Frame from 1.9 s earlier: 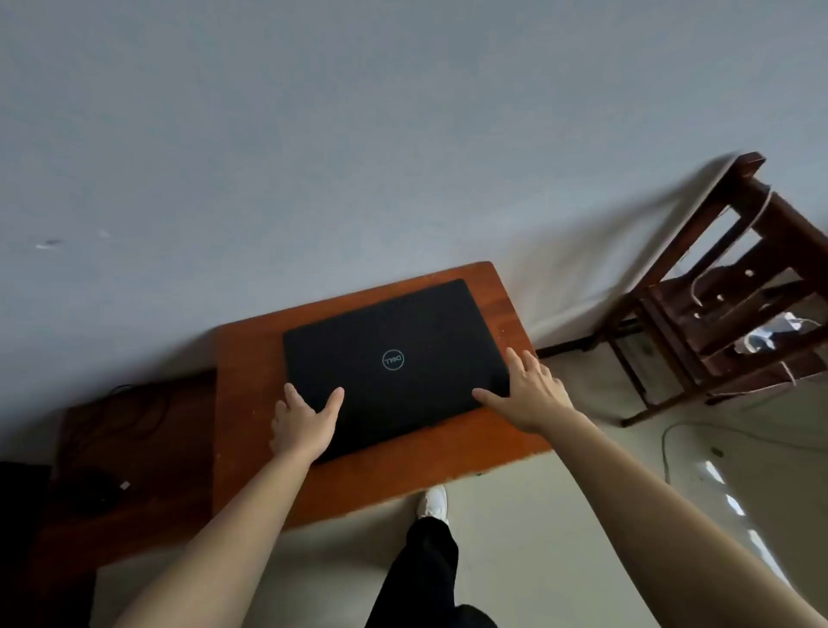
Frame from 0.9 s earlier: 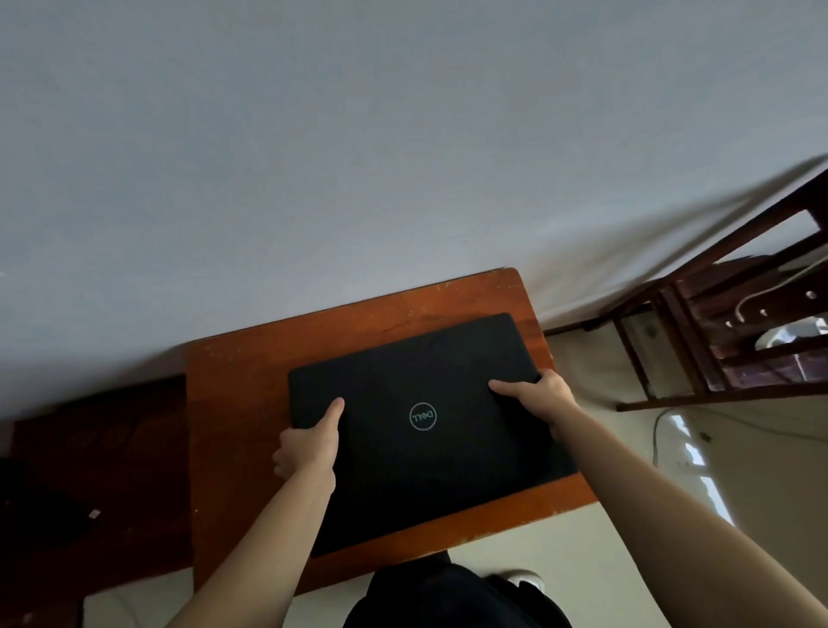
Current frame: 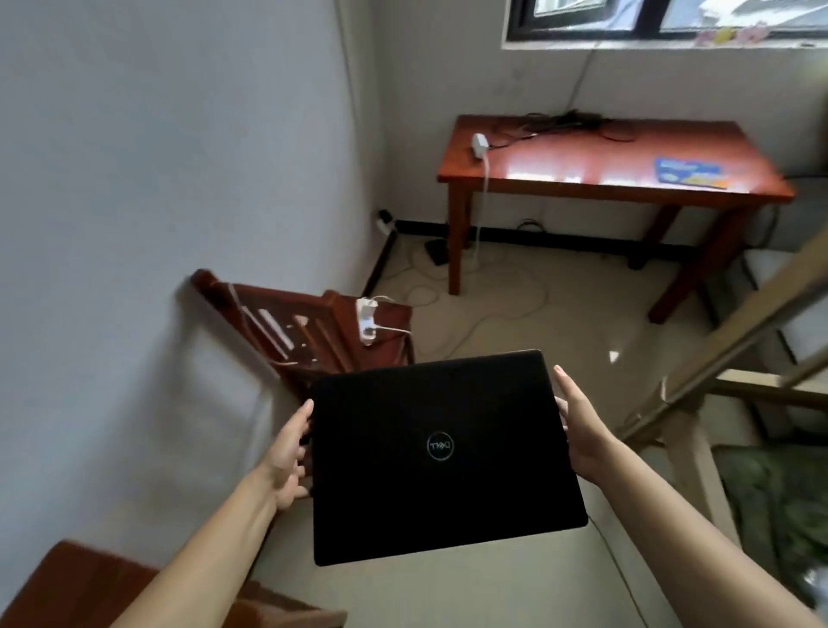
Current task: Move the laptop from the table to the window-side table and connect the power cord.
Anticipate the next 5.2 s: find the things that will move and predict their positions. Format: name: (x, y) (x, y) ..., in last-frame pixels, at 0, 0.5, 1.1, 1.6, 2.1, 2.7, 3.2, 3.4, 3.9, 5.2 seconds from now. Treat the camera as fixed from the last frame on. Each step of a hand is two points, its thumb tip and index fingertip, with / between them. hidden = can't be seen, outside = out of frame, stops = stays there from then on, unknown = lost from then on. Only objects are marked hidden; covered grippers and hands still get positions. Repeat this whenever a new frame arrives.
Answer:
black Dell laptop: (442, 453) (512, 346) (552, 215) (612, 150) (609, 145) (589, 154) (588, 160) (588, 160) (588, 158) (595, 164)
left hand: (316, 403)/(324, 426) (416, 287)/(425, 309) (484, 168)/(490, 192) (551, 108)/(553, 133) (558, 108)/(556, 134) (548, 122)/(549, 137) (541, 121)/(539, 149) (542, 122)/(540, 148) (548, 122)/(551, 140) (558, 110)/(553, 128)
right hand: (554, 366)/(512, 402) (638, 292)/(599, 322) (671, 169)/(628, 208) (716, 106)/(674, 141) (692, 103)/(664, 135) (648, 114)/(637, 147) (643, 122)/(634, 148) (645, 122)/(637, 150) (642, 122)/(634, 145) (640, 120)/(642, 136)

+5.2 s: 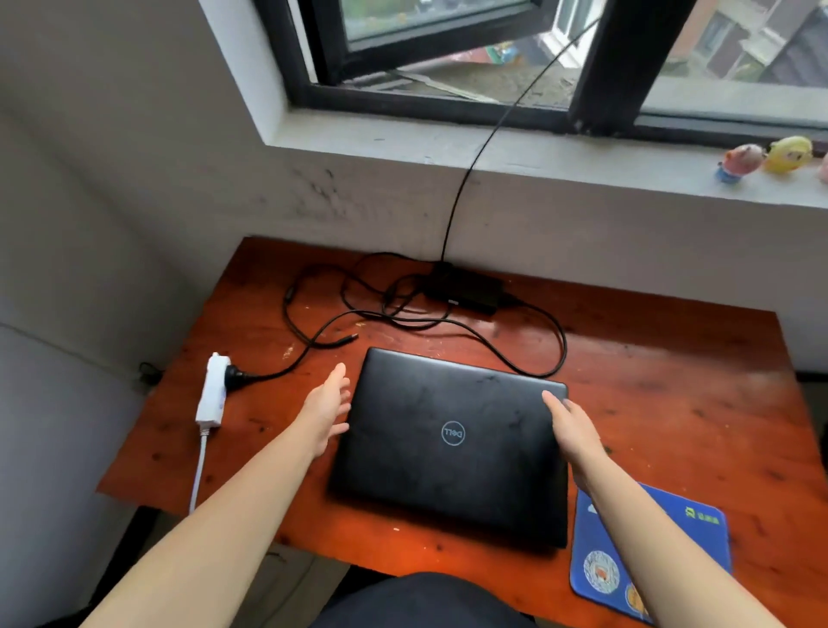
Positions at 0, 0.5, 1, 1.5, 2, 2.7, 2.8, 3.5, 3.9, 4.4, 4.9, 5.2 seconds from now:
black charger cord with barrel connector: (345, 341) (345, 341) (345, 341) (349, 352) (358, 363) stops
left hand: (345, 366)/(349, 382) (291, 360)/(288, 356) (334, 357)/(338, 336) (336, 354)/(341, 347) (341, 363)/(351, 356) (346, 355)/(353, 352) stops
right hand: (544, 393)/(552, 402) (432, 371)/(450, 356) (376, 376)/(405, 353) (377, 380)/(408, 355) stops

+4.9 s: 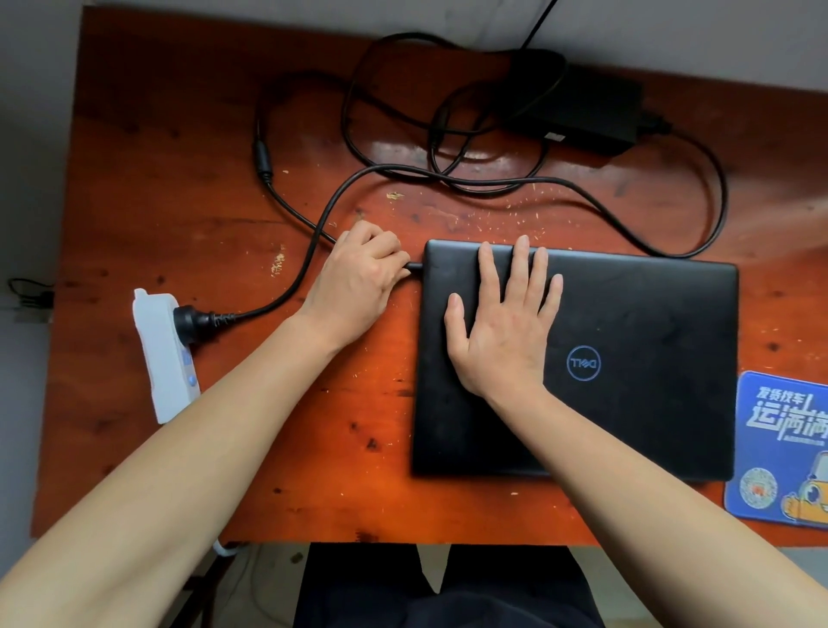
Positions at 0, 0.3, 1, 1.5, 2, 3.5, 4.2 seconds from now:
black power cord with mains plug: (194, 324) (194, 324) (194, 324) (184, 352) (185, 342) (160, 343) (155, 374)
white power strip: (166, 355) (166, 355) (164, 340) (175, 382) (167, 359) (63, 396) (72, 417)
left hand: (403, 267)/(399, 262) (397, 268)/(397, 262) (197, 367)/(147, 353) (224, 391)/(205, 379) (209, 377)/(188, 370) (158, 389)/(133, 372) (184, 407)/(159, 384)
right hand: (459, 296)/(494, 249) (460, 298)/(493, 251) (347, 314)/(327, 245) (207, 355)/(236, 359) (207, 350)/(230, 355) (201, 354)/(229, 347) (210, 373)/(219, 344)

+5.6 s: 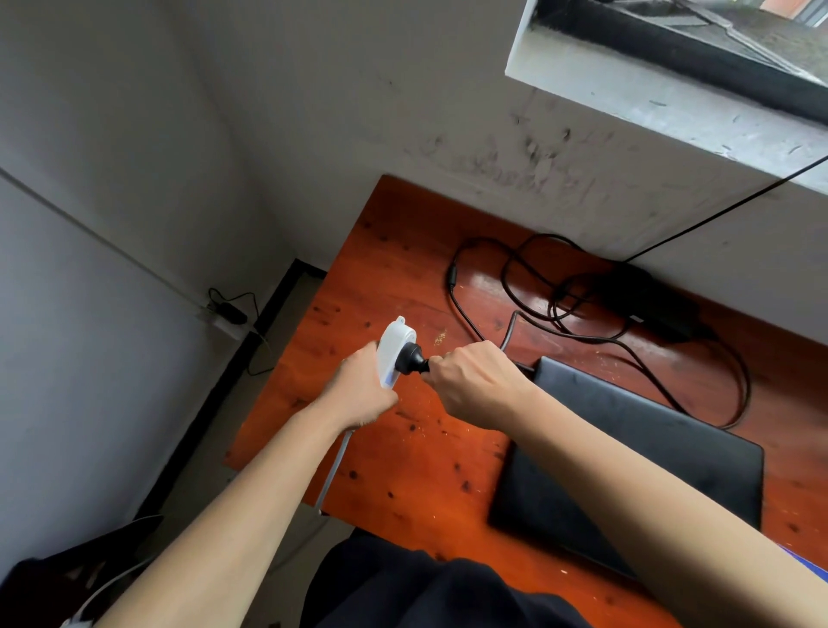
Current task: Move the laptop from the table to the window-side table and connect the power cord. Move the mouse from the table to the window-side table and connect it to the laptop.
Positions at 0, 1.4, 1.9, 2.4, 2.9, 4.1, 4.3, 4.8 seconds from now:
black power cord with mains plug: (411, 360) (391, 332) (430, 379) (490, 450) (490, 450) hidden hidden hidden
white power strip: (392, 356) (370, 330) (366, 347) (363, 364) stops
left hand: (390, 395)/(387, 364) (392, 322)/(361, 328) (409, 330)/(383, 312) (677, 501)/(646, 459) (698, 523)/(642, 467) unknown
right hand: (437, 366)/(452, 378) (487, 419)/(491, 368) (549, 447)/(543, 405) (767, 611)/(774, 558) (771, 573)/(776, 522) outside unknown

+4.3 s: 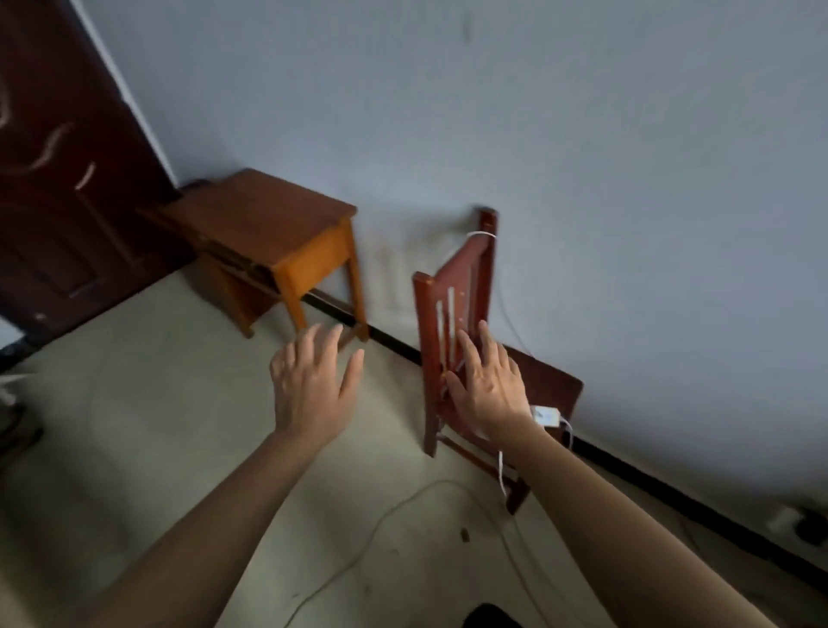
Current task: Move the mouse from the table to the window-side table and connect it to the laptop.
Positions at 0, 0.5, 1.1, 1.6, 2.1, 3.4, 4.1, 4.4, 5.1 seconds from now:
black wired mouse: hidden (172, 201) (172, 201) (172, 201) (172, 201) (172, 205) (126, 158) (98, 173) (119, 312)
left hand: (354, 354)/(334, 334) (173, 255)/(154, 252) (54, 202)/(34, 199) (58, 146)/(50, 145) (102, 139)/(98, 133) (178, 186)/(179, 197) (167, 140)/(175, 161) (148, 148)/(162, 146) (212, 294)/(202, 292)
right hand: (450, 371)/(465, 329) (253, 271)/(262, 243) (128, 211)/(133, 192) (120, 164)/(132, 149) (153, 148)/(168, 139) (161, 206)/(184, 203) (112, 161)/(136, 149) (86, 178)/(112, 159) (94, 320)/(126, 311)

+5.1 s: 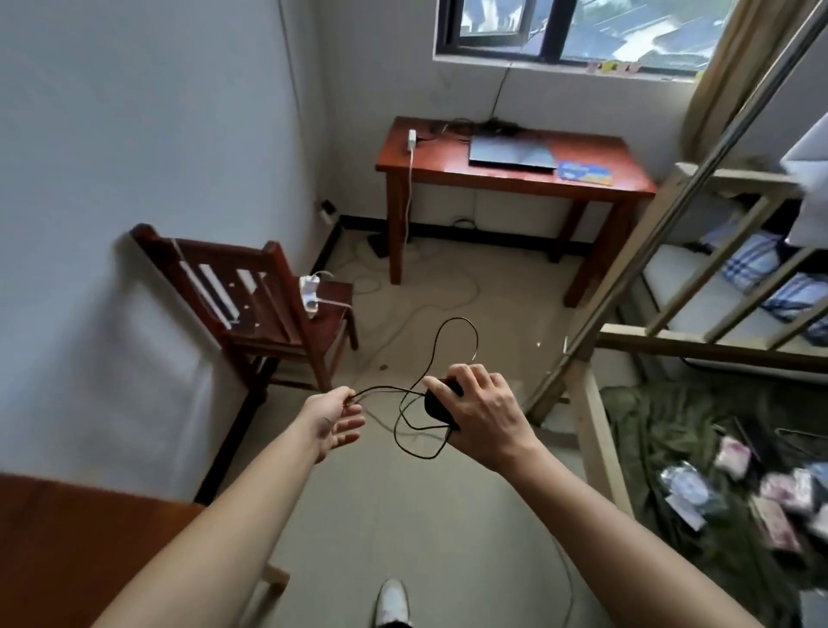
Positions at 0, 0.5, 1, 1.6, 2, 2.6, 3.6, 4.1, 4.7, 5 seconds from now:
black wired mouse: (444, 401) (505, 260) (538, 168) (579, 114) (593, 126) (586, 156) (583, 161) (583, 161) (591, 164) (594, 155)
left hand: (354, 395)/(357, 402) (436, 244)/(438, 245) (480, 153)/(484, 145) (534, 102)/(535, 98) (558, 108)/(556, 106) (558, 132)/(556, 133) (559, 167)/(557, 169) (553, 140)/(551, 142) (513, 119)/(512, 123) (496, 109)/(495, 110)
right hand: (465, 437)/(439, 394) (513, 287)/(502, 258) (543, 191)/(536, 170) (576, 131)/(581, 113) (586, 136)/(594, 127) (575, 157)/(584, 161) (591, 167)/(591, 170) (595, 144)/(595, 147) (579, 169)/(601, 172) (563, 152)/(584, 138)

